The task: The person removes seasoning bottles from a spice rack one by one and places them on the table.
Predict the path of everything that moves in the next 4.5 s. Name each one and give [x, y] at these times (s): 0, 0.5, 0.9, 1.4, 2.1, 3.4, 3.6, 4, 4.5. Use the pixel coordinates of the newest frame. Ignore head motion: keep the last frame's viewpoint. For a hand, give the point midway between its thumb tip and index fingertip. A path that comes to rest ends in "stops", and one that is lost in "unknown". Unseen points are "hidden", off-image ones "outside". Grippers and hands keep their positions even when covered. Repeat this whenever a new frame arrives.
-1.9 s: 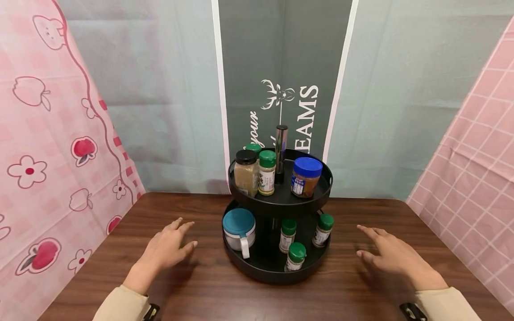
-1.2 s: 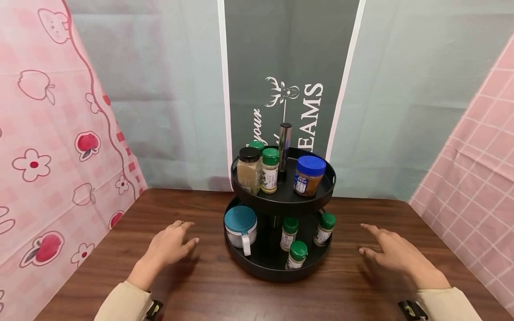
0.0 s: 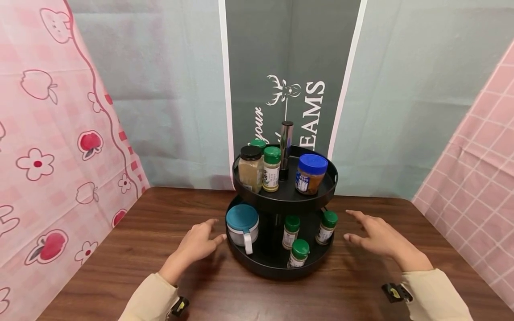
left hand: [225, 229] [231, 232] [235, 236] [234, 234] [235, 235] stops
right hand: [352, 226] [347, 222] [341, 222] [336, 222] [328, 227] [328, 225] [328, 223] [329, 215] [332, 213]

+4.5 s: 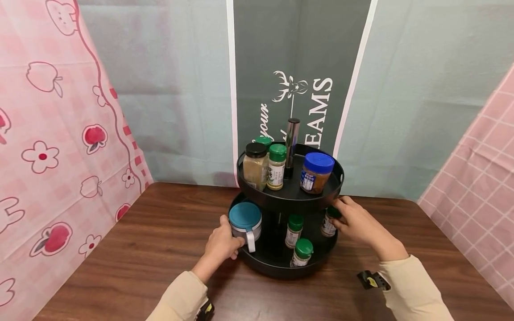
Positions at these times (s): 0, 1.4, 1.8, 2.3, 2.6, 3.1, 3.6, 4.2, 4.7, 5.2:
green-capped seasoning bottle: [331, 222] [355, 225] [363, 231] [365, 237] stops
right hand: [336, 213] [361, 219] [368, 225] [373, 231] [372, 235] [370, 236] [367, 236] [367, 234] [366, 232] [362, 233]

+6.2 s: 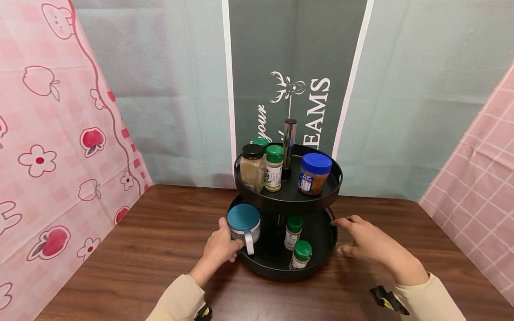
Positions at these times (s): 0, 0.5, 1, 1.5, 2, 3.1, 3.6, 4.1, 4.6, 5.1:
green-capped seasoning bottle: [300, 255] [300, 255] [300, 255] [298, 258] [298, 258] [306, 253] [309, 252] [319, 247] [331, 247] [345, 248]
right hand: [342, 240] [327, 246] [310, 252] [301, 260] [300, 261] [311, 254] [314, 252] [324, 244] [337, 242] [349, 244]

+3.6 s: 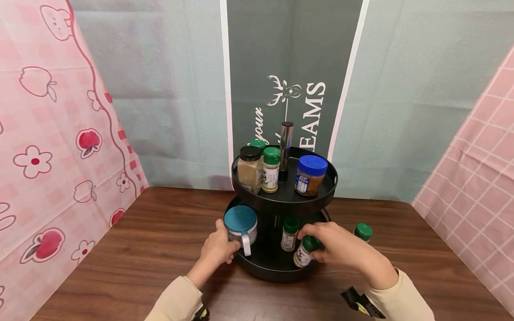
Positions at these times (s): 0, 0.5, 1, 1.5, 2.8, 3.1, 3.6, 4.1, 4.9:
green-capped seasoning bottle: [305, 252] [315, 247] [327, 247] [340, 248] [355, 258] [356, 260] [355, 259] [355, 257] [351, 257]
right hand: [310, 252] [320, 244] [333, 242] [345, 243] [363, 255] [362, 257] [362, 257] [361, 253] [355, 248]

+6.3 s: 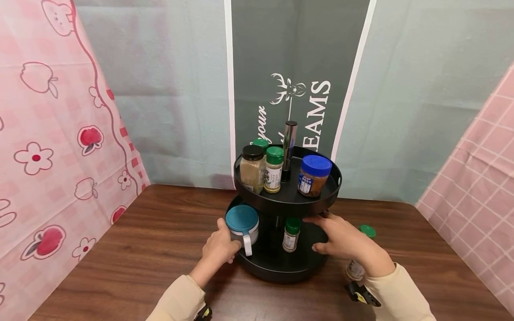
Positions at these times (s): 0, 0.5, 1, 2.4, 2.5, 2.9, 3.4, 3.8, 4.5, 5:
green-capped seasoning bottle: [292, 235] [292, 235] [290, 237] [295, 236] [297, 236] [298, 236] [313, 238] [324, 241] [341, 248] [353, 264]
right hand: [314, 236] [302, 234] [295, 236] [298, 231] [300, 229] [301, 230] [317, 233] [330, 238] [347, 246] [361, 260]

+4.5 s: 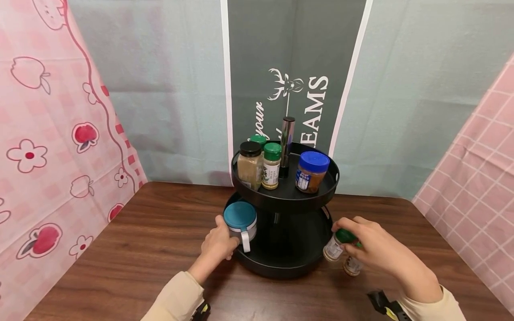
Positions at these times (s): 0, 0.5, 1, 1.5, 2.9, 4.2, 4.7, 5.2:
green-capped seasoning bottle: [338, 244] [350, 259] [368, 269] [381, 268] [382, 259] [381, 264] stops
right hand: [345, 242] [358, 256] [375, 266] [388, 264] [391, 254] [382, 243] [368, 237] [350, 237]

